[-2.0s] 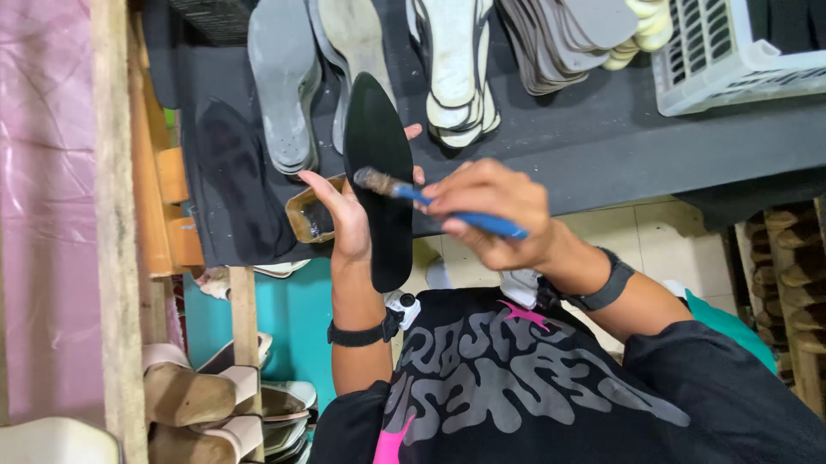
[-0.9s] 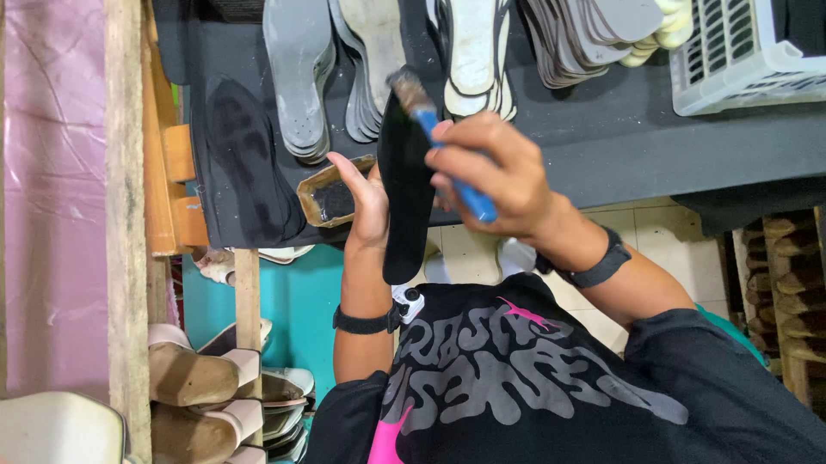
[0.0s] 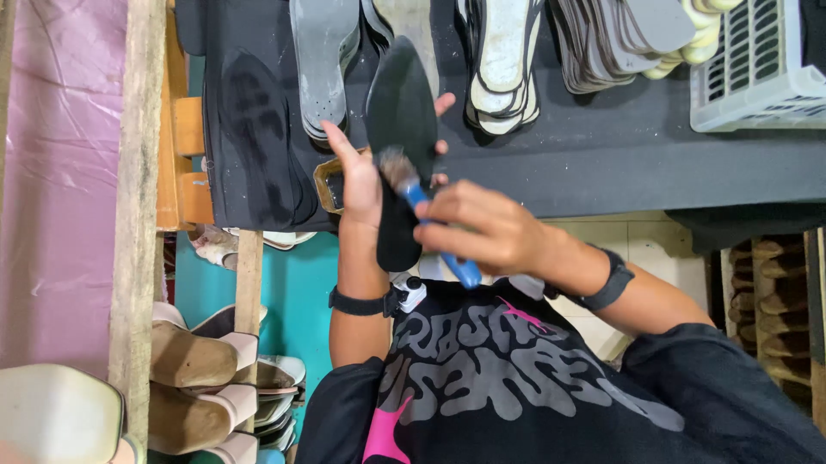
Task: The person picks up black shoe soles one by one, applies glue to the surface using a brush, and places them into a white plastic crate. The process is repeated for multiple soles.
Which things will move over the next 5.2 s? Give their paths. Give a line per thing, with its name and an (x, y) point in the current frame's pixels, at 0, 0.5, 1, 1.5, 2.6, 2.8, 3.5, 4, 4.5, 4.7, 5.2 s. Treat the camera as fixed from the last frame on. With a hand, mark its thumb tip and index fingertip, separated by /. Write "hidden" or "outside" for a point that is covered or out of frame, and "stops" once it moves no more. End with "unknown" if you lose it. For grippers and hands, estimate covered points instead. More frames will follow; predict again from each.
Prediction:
blue-handled glue brush: (429, 215) (464, 174) (454, 249) (457, 255) (654, 266) (734, 214) (694, 262) (678, 274) (724, 199) (694, 205) (678, 239)
black pointed shoe sole: (401, 155) (397, 135) (399, 118) (434, 97) (518, 123) (547, 132) (579, 147) (565, 151) (577, 144) (578, 139) (578, 121)
left hand: (316, 120)/(425, 90) (345, 84)/(420, 61) (346, 67)/(419, 46) (386, 36)/(472, 33) (484, 42)/(558, 35) (518, 54)/(593, 40) (552, 84)/(622, 73) (536, 91)/(607, 67) (554, 84)/(615, 68) (555, 82)/(613, 67) (552, 69)/(612, 59)
right hand: (436, 241)/(427, 222) (461, 192)/(463, 181) (458, 270)/(451, 257) (462, 276)/(455, 259) (651, 274)/(649, 260) (724, 234)/(730, 215) (691, 274)/(689, 261) (668, 292)/(684, 277) (706, 211)/(715, 197) (678, 223)/(693, 209) (663, 261)/(677, 245)

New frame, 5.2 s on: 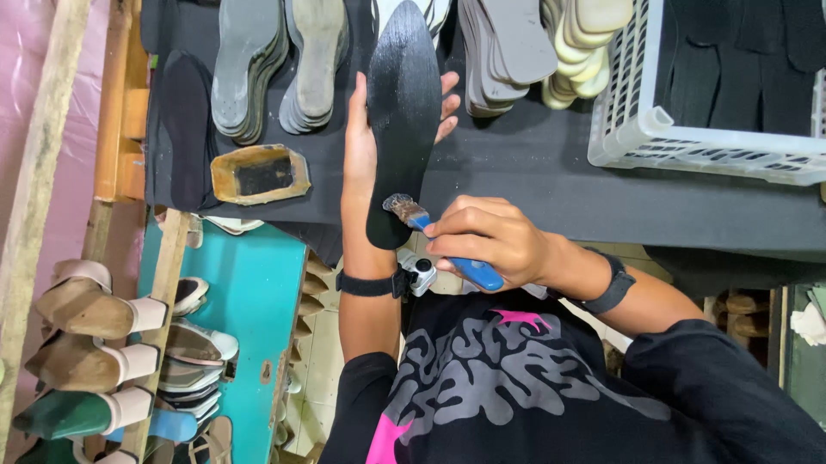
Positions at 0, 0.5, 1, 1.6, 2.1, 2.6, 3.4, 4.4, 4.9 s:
blue-handled glue brush: (443, 241) (452, 230) (468, 200) (511, 156) (541, 103) (461, 190) (465, 183) (479, 214) (501, 173)
black pointed shoe sole: (401, 125) (409, 124) (418, 127) (425, 136) (433, 142) (423, 138) (428, 151) (421, 158) (423, 170)
left hand: (355, 76)/(430, 65) (363, 74)/(439, 66) (375, 77)/(452, 72) (386, 82)/(458, 79) (397, 87)/(471, 91) (385, 83)/(460, 89) (398, 95)/(470, 101) (386, 103)/(452, 104) (391, 109)/(455, 105)
right hand: (434, 263)/(431, 246) (440, 250)/(444, 234) (459, 212)/(464, 195) (497, 161)/(507, 141) (525, 111)/(542, 93) (455, 212)/(457, 195) (460, 194)/(463, 183) (470, 224)/(471, 211) (489, 182)/(494, 169)

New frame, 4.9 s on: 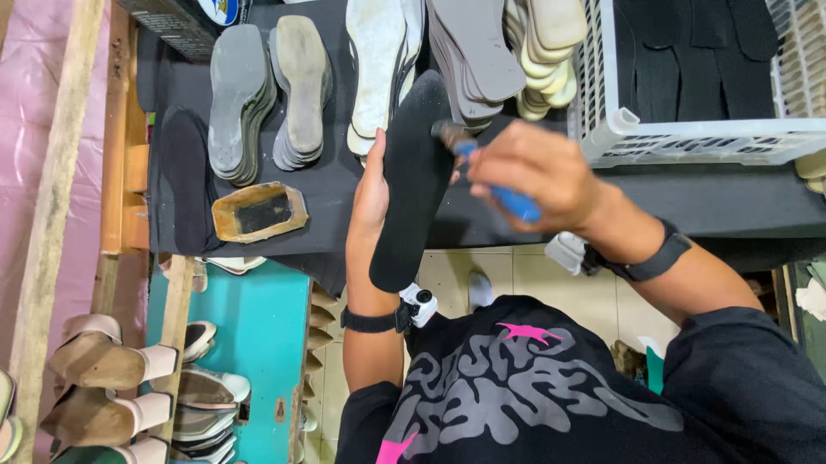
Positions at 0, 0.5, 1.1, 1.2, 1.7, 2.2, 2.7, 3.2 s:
blue-handled glue brush: (485, 171) (517, 134) (381, 167) (366, 150) (218, 133) (141, 211) (168, 205) (173, 201)
black pointed shoe sole: (413, 182) (419, 186) (379, 177) (371, 180) (315, 185) (182, 194) (139, 206) (185, 195)
left hand: (376, 128)/(436, 118) (383, 136)/(438, 125) (338, 134)/(397, 126) (332, 141)/(385, 132) (277, 140)/(335, 129) (128, 163)/(188, 139) (81, 184)/(126, 153) (126, 166)/(183, 136)
right hand: (475, 182)/(478, 168) (507, 133)/(506, 122) (394, 198)/(391, 181) (392, 178)/(392, 163) (317, 147)/(313, 129) (243, 208)/(240, 198) (258, 235)/(224, 219) (278, 240)/(228, 212)

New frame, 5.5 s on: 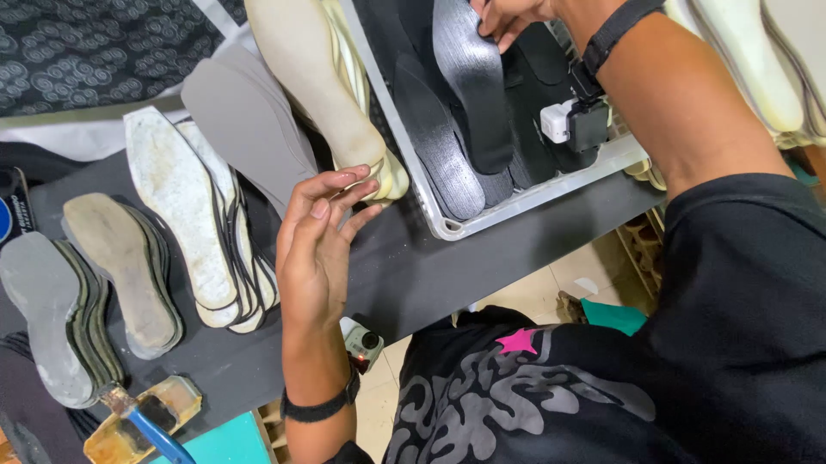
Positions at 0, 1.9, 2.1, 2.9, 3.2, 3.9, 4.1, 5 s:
blue-handled glue brush: (148, 429) (148, 429) (148, 429) (148, 429) (143, 416) (123, 439) (116, 451) (132, 437)
black pointed shoe sole: (28, 410) (28, 410) (28, 410) (28, 410) (38, 414) (23, 418) (13, 424) outside
left hand: (324, 204)/(346, 179) outside/(119, 463) outside (74, 439)/(24, 455) (68, 442)/(20, 455) (53, 462)/outside outside outside
right hand: (480, 32)/(479, 25) (418, 254)/(380, 226) (310, 345)/(287, 325) outside (158, 457)/outside outside outside outside/(89, 463)

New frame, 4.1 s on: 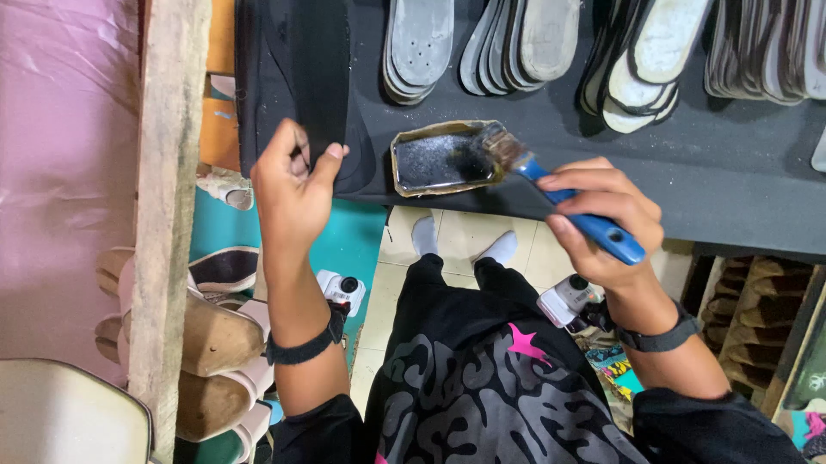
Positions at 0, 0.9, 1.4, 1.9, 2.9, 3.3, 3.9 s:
blue-handled glue brush: (563, 193) (525, 185) (543, 194) (607, 167) outside outside outside
black pointed shoe sole: (320, 54) (318, 147) (350, 170) (396, 167) (662, 252) (746, 271) (753, 289)
left hand: (339, 150)/(320, 146) (351, 214)/(328, 143) (336, 181)/(371, 137) (320, 162)/(439, 136) (680, 251)/(728, 228) (786, 286)/outside (805, 309)/(824, 270)
right hand: (546, 212)/(565, 202) (508, 195)/(519, 184) (532, 196)/(533, 183) (610, 190)/(625, 173) outside outside outside

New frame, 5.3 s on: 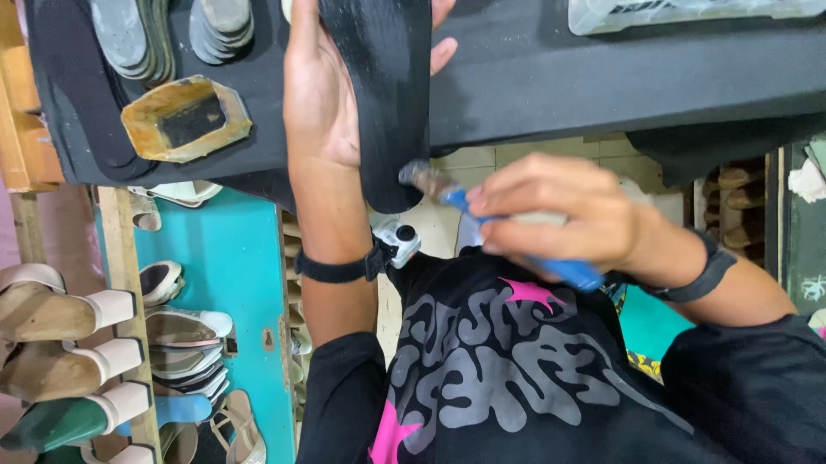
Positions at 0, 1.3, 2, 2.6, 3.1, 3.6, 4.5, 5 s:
blue-handled glue brush: (499, 226) (545, 207) outside outside (488, 155) (502, 54) (468, 153) (441, 181)
black pointed shoe sole: (385, 71) outside (442, 48) (435, 79) (426, 84) (440, 81) (421, 86) (383, 64)
left hand: outside outside outside (362, 31)/(460, 4) (354, 29)/(445, 2) (383, 22)/(464, 6) (360, 8)/(457, 11) outside
right hand: (486, 245)/(485, 230) (524, 220)/(532, 212) outside (551, 27)/(568, 7) (475, 175)/(475, 161) (487, 90)/(495, 61) (467, 181)/(457, 163) (433, 210)/(429, 201)

